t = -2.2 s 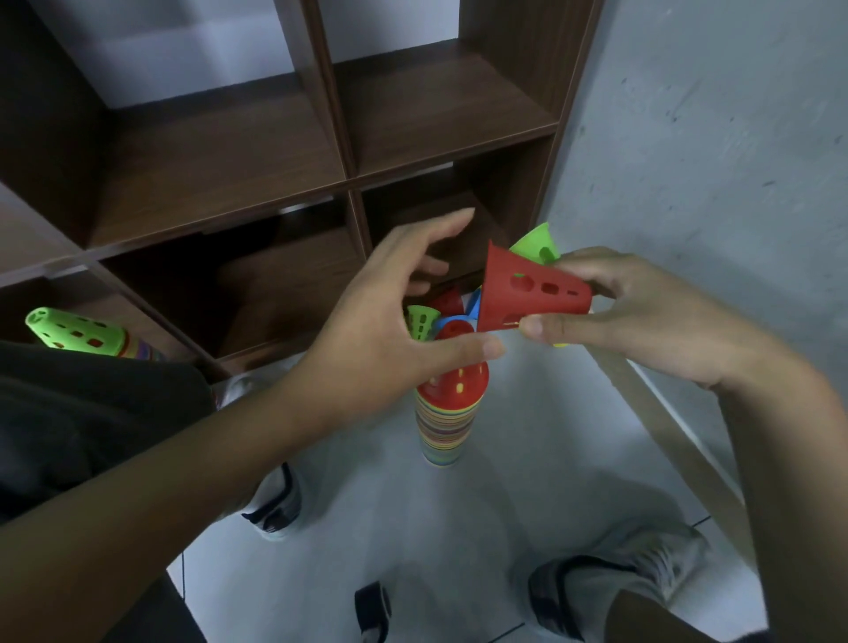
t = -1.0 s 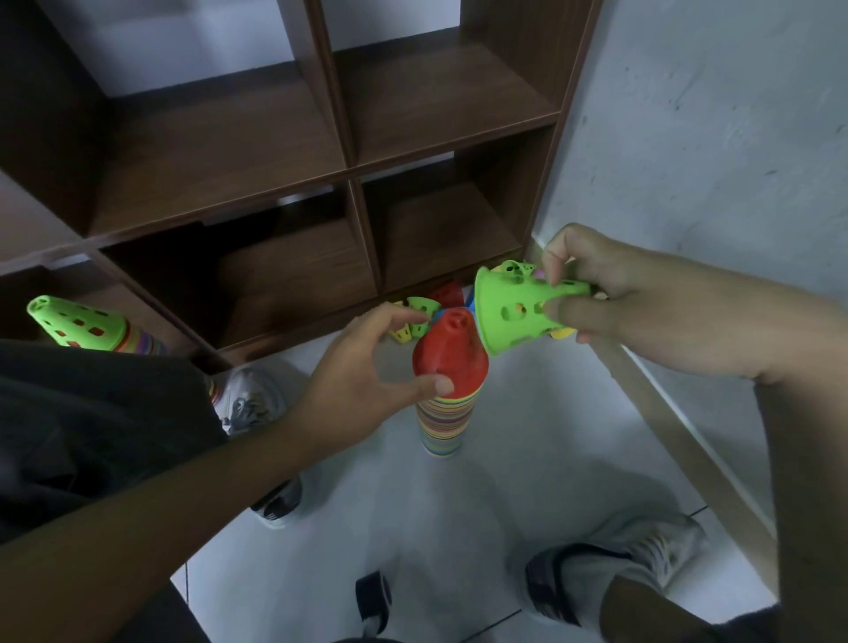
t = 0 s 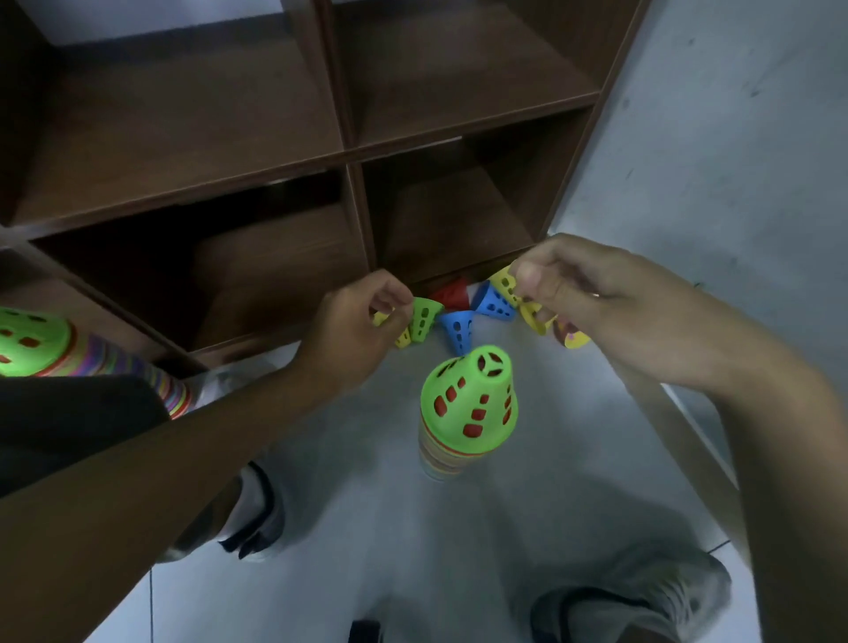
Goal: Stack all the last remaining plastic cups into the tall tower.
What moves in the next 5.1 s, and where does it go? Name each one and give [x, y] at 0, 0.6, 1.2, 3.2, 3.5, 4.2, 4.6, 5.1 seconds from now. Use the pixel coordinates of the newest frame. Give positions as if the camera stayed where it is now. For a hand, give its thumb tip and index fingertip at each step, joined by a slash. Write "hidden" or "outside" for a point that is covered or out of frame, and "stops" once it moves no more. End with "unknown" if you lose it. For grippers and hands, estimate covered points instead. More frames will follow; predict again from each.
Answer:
green perforated cup: [424, 318] [424, 318] [423, 316] hidden hidden [459, 430] stops
yellow perforated cup: [399, 333] [399, 333] hidden hidden hidden [381, 346] [471, 273] [492, 357]
red perforated cup: [452, 294] [452, 294] [452, 294] [626, 176] [590, 191] [579, 225] [591, 226] [600, 218]
blue perforated cup: [457, 330] [457, 330] [456, 324] [718, 269] [678, 274] [656, 296] [668, 299] [676, 291]
left hand: [405, 307]/[409, 303] [415, 331]/[406, 294] [424, 339]/[409, 304] unknown
right hand: [524, 266]/[509, 285] [464, 315]/[480, 283] [443, 341]/[452, 288] [634, 280]/[659, 177] [606, 278]/[622, 183] [594, 301]/[608, 224] [607, 302]/[620, 222] [604, 295]/[624, 220]

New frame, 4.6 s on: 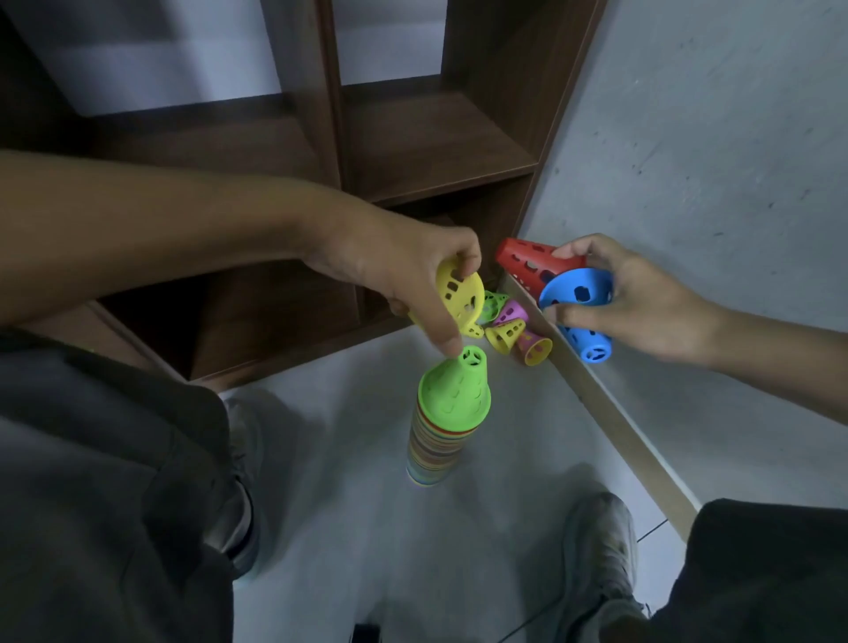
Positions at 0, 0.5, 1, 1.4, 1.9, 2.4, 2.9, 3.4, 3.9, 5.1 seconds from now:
yellow perforated cup: [458, 296] [475, 348] [463, 394] [463, 394] [463, 394] [463, 394] hidden hidden hidden hidden
red perforated cup: [533, 265] [538, 260] [551, 235] [528, 219] [495, 194] [477, 340] [460, 391] [460, 391] [460, 391] hidden
blue perforated cup: [580, 310] [580, 305] [579, 289] [576, 279] [606, 282] [649, 290] [640, 284] [628, 261] [615, 303] [506, 296]
blue perforated cup: hidden hidden hidden [545, 318] [538, 293] [581, 305] [553, 301] [521, 275] [468, 316] [463, 392]
left hand: [454, 348]/[471, 285] [531, 322]/[502, 338] [537, 370]/[487, 344] [556, 179]/[534, 194] [528, 145]/[516, 190] [509, 319]/[497, 320] [527, 352]/[525, 288] [529, 269]/[530, 236] [468, 338]/[498, 297] [540, 325]/[486, 301]
right hand: [547, 316]/[552, 262] [545, 311]/[554, 261] [551, 269]/[566, 240] [563, 247]/[545, 228] [588, 259]/[553, 215] [647, 261]/[593, 230] [633, 250]/[568, 222] [618, 223]/[553, 184] [605, 268]/[554, 226] [567, 220]/[509, 281]

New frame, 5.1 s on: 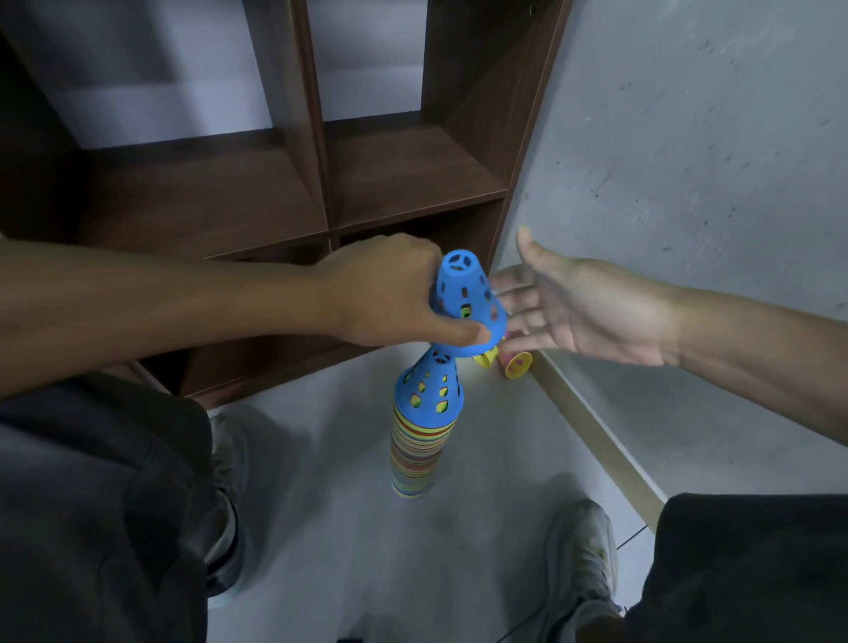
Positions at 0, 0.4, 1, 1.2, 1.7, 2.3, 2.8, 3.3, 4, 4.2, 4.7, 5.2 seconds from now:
blue perforated cup: [466, 304] [433, 380] [430, 389] [430, 389] [430, 389] [430, 389] [430, 389] [430, 389] [430, 389] [430, 389] [430, 389] hidden
yellow perforated cup: [448, 338] [448, 338] [448, 338] [448, 338] [455, 338] [457, 349] [426, 374] [409, 383] [469, 282] [465, 284] [467, 297] [429, 387]
green perforated cup: [470, 320] [470, 320] [470, 320] [470, 320] [470, 320] [470, 325] [444, 348] [434, 357] [481, 216] [467, 210] [456, 238] [411, 320]
pink perforated cup: [492, 327] [492, 327] [492, 327] [492, 327] [492, 327] [485, 326] [493, 342] [498, 350] [512, 315] [508, 318] [510, 289] [481, 334]
yellow perforated cup: [486, 357] [486, 357] [486, 357] [486, 357] [488, 339] [486, 347] [490, 361] [497, 371] [532, 340] [533, 345] [528, 332] [504, 373]
pink cup with yellow cup inside: [514, 362] [514, 362] [514, 362] [514, 362] hidden hidden hidden hidden hidden [574, 355] [573, 343] [545, 386]
left hand: [491, 326]/[450, 309] [454, 410]/[409, 387] [410, 343]/[436, 316] [442, 323]/[455, 309] [467, 337]/[472, 302] [460, 350]/[477, 323] [439, 379]/[451, 352] [422, 385]/[442, 354] [501, 259]/[500, 200] [497, 253]/[490, 192] [479, 257]/[475, 214] [428, 371]/[436, 315]
right hand: [514, 236]/[472, 292] [563, 266]/[548, 293] [532, 325]/[530, 324] [521, 331]/[521, 326] [477, 353]/[497, 314] [473, 369]/[484, 325] [478, 379]/[490, 347] [481, 391]/[493, 358] [519, 390]/[498, 300] [519, 403]/[491, 294] [515, 393]/[498, 302] [494, 431]/[465, 338]

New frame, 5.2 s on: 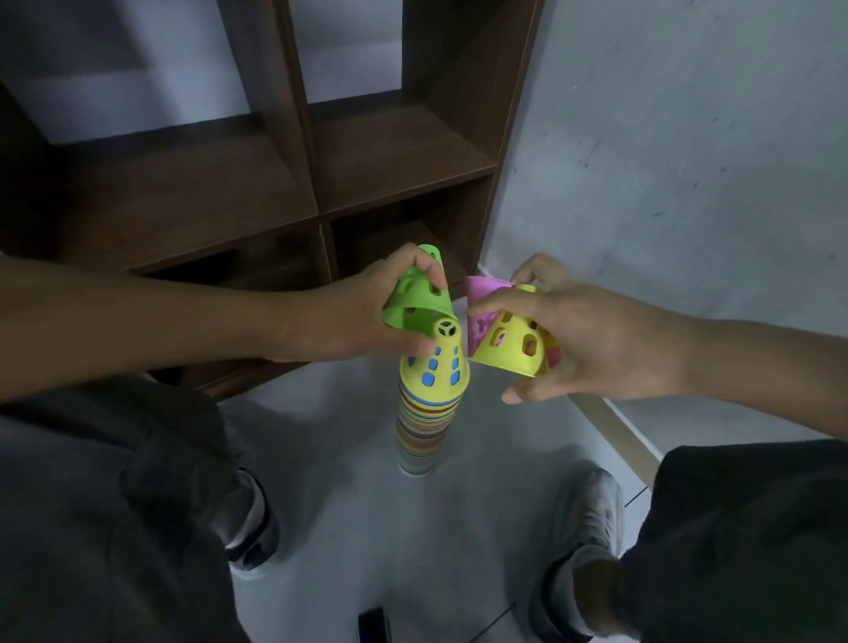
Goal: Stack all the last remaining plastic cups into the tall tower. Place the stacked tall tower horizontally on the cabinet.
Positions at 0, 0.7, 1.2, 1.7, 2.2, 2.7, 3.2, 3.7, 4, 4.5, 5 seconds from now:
green perforated cup: [416, 294] [438, 347] [433, 372] [433, 372] hidden hidden hidden hidden hidden hidden hidden
pink perforated cup: [485, 305] [528, 279] [491, 285] [456, 281] [438, 364] [427, 382] hidden hidden hidden hidden hidden
yellow perforated cup: [511, 341] [558, 305] [575, 267] [554, 261] [532, 300] [446, 343] [427, 370] [435, 368] [435, 368] hidden hidden
pink cup with yellow cup inside: [551, 351] [592, 355] [581, 353] [576, 344] [545, 298] [522, 265] [522, 283] [524, 238] [485, 233] [441, 363] [397, 356]
tall multicolored cup tower: [424, 431] [424, 431] [424, 431] [424, 431] [424, 431] [424, 431] [424, 431] [424, 431] [424, 431] [424, 431] [406, 416]
left hand: [435, 345]/[438, 289] [434, 399]/[473, 278] [500, 340]/[502, 219] [490, 286]/[473, 265] [454, 373]/[466, 310] [375, 320]/[400, 278] [390, 322]/[408, 283] [530, 233]/[522, 216] [499, 219]/[501, 194] [463, 380]/[463, 308] [434, 388]/[411, 354]
right hand: [504, 399]/[469, 310] [560, 348]/[536, 256] [610, 275]/[530, 287] [582, 245]/[519, 276] [506, 350]/[517, 281] [452, 400]/[423, 298] [431, 406]/[422, 292] [649, 64]/[548, 122] [619, 100]/[523, 149] [537, 243]/[526, 274] [465, 351]/[463, 379]

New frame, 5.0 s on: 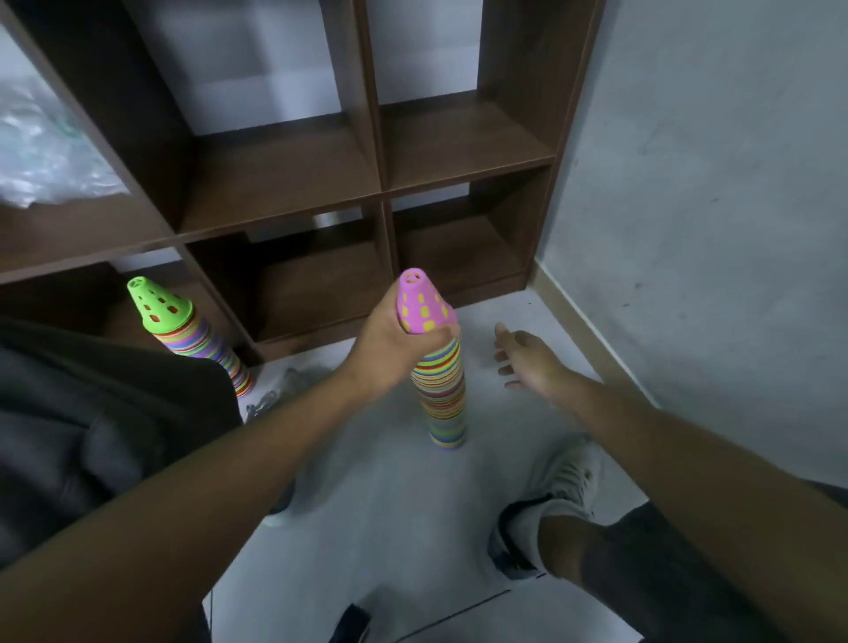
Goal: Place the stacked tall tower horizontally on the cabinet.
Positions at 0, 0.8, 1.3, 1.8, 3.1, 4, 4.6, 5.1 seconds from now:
pink cup with yellow cup inside: [423, 304] [268, 340] [132, 292] outside outside outside outside outside
tall multicolored cup tower: [441, 384] [368, 387] [289, 346] outside [32, 229] outside outside outside
shorter multicolored cup stack: [193, 337] [193, 337] [193, 337] [193, 337] [193, 337] [149, 349] [146, 351] [161, 276]
left hand: [452, 335]/[435, 304] [292, 338]/[279, 332] [153, 287]/[139, 280] outside outside outside outside unknown
right hand: [497, 322]/[494, 351] [447, 380]/[446, 411] [390, 335]/[382, 367] [223, 232]/[225, 284] [152, 268]/[167, 304] [213, 339]/[217, 365] [210, 352]/[192, 366] unknown

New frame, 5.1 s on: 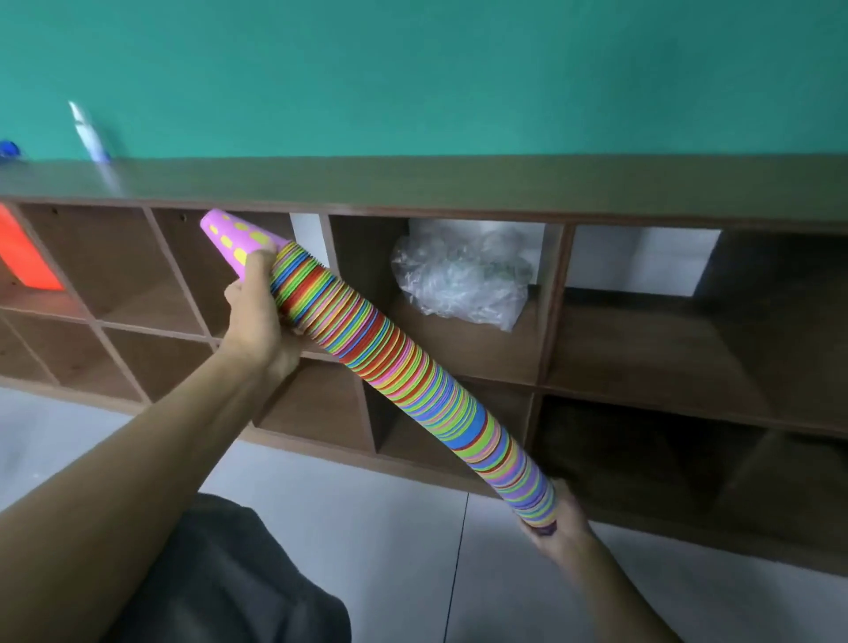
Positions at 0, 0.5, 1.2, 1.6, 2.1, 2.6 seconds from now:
pink cup with yellow cup inside: [241, 214] [206, 140] [312, 99] [348, 133] [364, 135] [378, 137]
tall multicolored cup tower: [379, 310] [413, 232] [487, 132] [495, 159] [496, 156] [500, 150]
shorter multicolored cup stack: [548, 440] [713, 384] [830, 130] [774, 148] [772, 144] [735, 142]

